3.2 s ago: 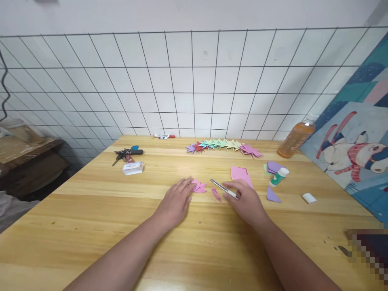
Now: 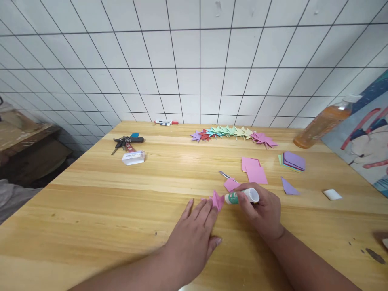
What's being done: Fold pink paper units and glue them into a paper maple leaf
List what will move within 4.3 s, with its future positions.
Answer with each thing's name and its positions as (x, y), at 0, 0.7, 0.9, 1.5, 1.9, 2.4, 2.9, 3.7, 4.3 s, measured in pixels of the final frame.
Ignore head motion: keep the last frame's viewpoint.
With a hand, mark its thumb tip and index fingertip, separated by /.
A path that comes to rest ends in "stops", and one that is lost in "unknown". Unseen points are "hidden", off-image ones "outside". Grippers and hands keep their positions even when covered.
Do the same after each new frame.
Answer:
pink paper maple leaf: (216, 201) (215, 201) (215, 201) (216, 201) (215, 199) (216, 201) (217, 202) (217, 202) (207, 216)
green and white glue stick: (241, 197) (228, 199) (228, 197) (231, 198) (228, 205) (229, 210) (239, 196) (246, 183) (220, 198)
left hand: (222, 238)/(221, 209) (222, 238)/(220, 211) (222, 238)/(220, 210) (222, 237)/(220, 209) (221, 238)/(220, 210) (222, 238)/(219, 211) (222, 239)/(219, 210) (223, 237)/(220, 208) (208, 200)/(209, 189)
right hand: (238, 192)/(237, 193) (220, 199)/(224, 198) (221, 197)/(223, 195) (225, 198)/(227, 198) (220, 203)/(223, 202) (221, 209)/(224, 208) (240, 192)/(236, 190) (255, 173)/(243, 177) (224, 205)/(225, 195)

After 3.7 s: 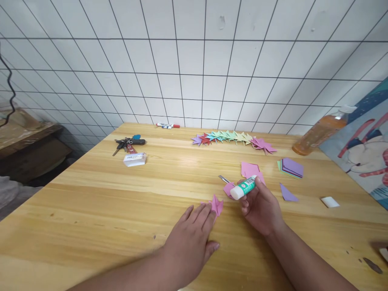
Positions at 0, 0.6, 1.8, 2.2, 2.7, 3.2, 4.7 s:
pink paper maple leaf: (216, 206) (206, 220) (206, 220) (206, 220) (206, 220) (211, 203) (209, 202)
green and white glue stick: (245, 188) (219, 200) (211, 212) (207, 211) (208, 204) (240, 195) (221, 194)
left hand: (221, 242)/(219, 212) (208, 203)/(209, 193) (205, 216)/(204, 202) (205, 215)/(201, 202) (202, 202)/(203, 193) (215, 241)/(219, 211) (223, 245)/(217, 211)
right hand: (254, 178)/(242, 182) (224, 209)/(224, 199) (228, 208)/(221, 240) (218, 220)/(210, 223) (221, 220)/(215, 204) (241, 196)/(238, 192) (218, 200)/(221, 198)

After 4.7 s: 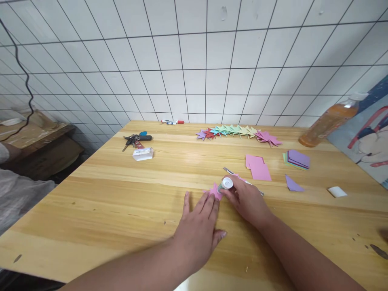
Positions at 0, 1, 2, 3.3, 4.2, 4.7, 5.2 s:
small folded pink paper unit: (236, 180) (236, 180) (236, 180) (236, 180) (236, 180) (235, 183) (229, 207)
pink paper maple leaf: (214, 192) (215, 192) (213, 191) (216, 195) (217, 196) (219, 201) (220, 203)
green and white glue stick: (226, 184) (231, 180) (225, 193) (272, 163) (286, 162) stops
left hand: (228, 230)/(221, 200) (221, 223)/(220, 199) (221, 224)/(220, 199) (222, 220)/(221, 200) (224, 222)/(221, 204) (221, 216)/(223, 205) (220, 206)/(218, 213)
right hand: (223, 190)/(225, 188) (230, 185)/(229, 174) (223, 198)/(223, 191) (270, 164)/(275, 157) (278, 167)/(295, 152) (243, 181)/(235, 182) (230, 199)/(221, 195)

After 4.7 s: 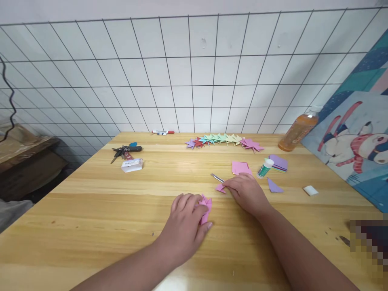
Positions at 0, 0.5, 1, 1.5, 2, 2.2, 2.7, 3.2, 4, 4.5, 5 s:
small folded pink paper unit: (221, 188) (213, 211) (211, 207) (216, 205) (212, 205) (212, 205) (211, 205) (213, 205) (213, 205) (212, 205) (215, 204)
left hand: (209, 221)/(211, 211) (207, 212)/(206, 219) (206, 208)/(205, 218) (205, 225)/(212, 216) (208, 230)/(213, 216) (208, 231)/(213, 216) (209, 231)/(212, 217) (209, 232)/(214, 211) (209, 228)/(214, 212) stops
right hand: (230, 186)/(222, 187) (216, 204)/(208, 200) (207, 200)/(208, 203) (217, 199)/(216, 202) (212, 197)/(212, 200) (213, 199)/(214, 200) (210, 199)/(210, 200) (211, 199)/(212, 201) (212, 196)/(215, 196) (211, 196)/(217, 197) (216, 193)/(215, 194)

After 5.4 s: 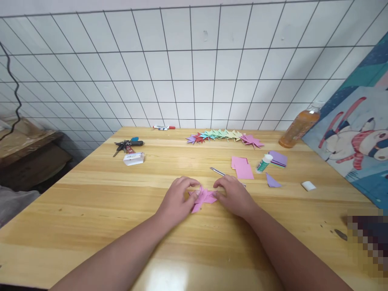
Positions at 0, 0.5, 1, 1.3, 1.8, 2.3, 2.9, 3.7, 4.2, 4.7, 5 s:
small folded pink paper unit: (210, 197) (209, 194) (208, 195) (207, 196) (205, 198) (207, 196) (207, 191) (208, 200) (207, 197) (204, 188) (204, 187)
left hand: (198, 192)/(201, 186) (204, 206)/(198, 170) (193, 197)/(204, 185) (195, 201)/(208, 194) (195, 197)/(200, 201) (196, 196)/(199, 195) (203, 197)/(198, 180) (203, 209)/(203, 184) (203, 205)/(200, 181) (203, 195)/(197, 178) (200, 192)/(197, 177)
right hand: (216, 191)/(215, 188) (218, 192)/(215, 194) (206, 210)/(202, 198) (210, 204)/(204, 205) (207, 207)/(207, 204) (206, 208)/(205, 189) (208, 192)/(209, 177) (210, 189)/(212, 198) (205, 196)/(211, 201) (206, 195)/(208, 197) (209, 191)/(208, 191)

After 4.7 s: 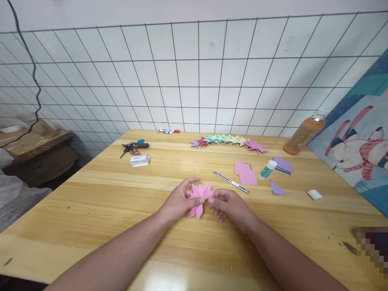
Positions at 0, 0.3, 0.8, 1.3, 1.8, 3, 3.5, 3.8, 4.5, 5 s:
pink paper maple leaf: (199, 199) (199, 198) (201, 203) (199, 205) (199, 205) (199, 190) stops
pink square paper sheet: (247, 176) (247, 176) (247, 176) (247, 176) (247, 176) (245, 172) (248, 178) (239, 181) (209, 194) (201, 203)
left hand: (206, 199)/(200, 181) (203, 196)/(200, 181) (193, 184)/(191, 172) (189, 179)/(187, 169) (189, 179)/(188, 169) (206, 214)/(208, 211) (201, 192)/(217, 217) (204, 193)/(211, 207) (200, 191)/(214, 201) (202, 192)/(209, 195)
right hand: (209, 199)/(211, 201) (212, 195)/(211, 195) (222, 194)/(218, 184) (217, 204)/(202, 195) (213, 219)/(203, 220) (246, 178)/(249, 177) (233, 188)/(226, 183) (236, 182)/(236, 177) (216, 198)/(214, 193) (216, 208)/(205, 202)

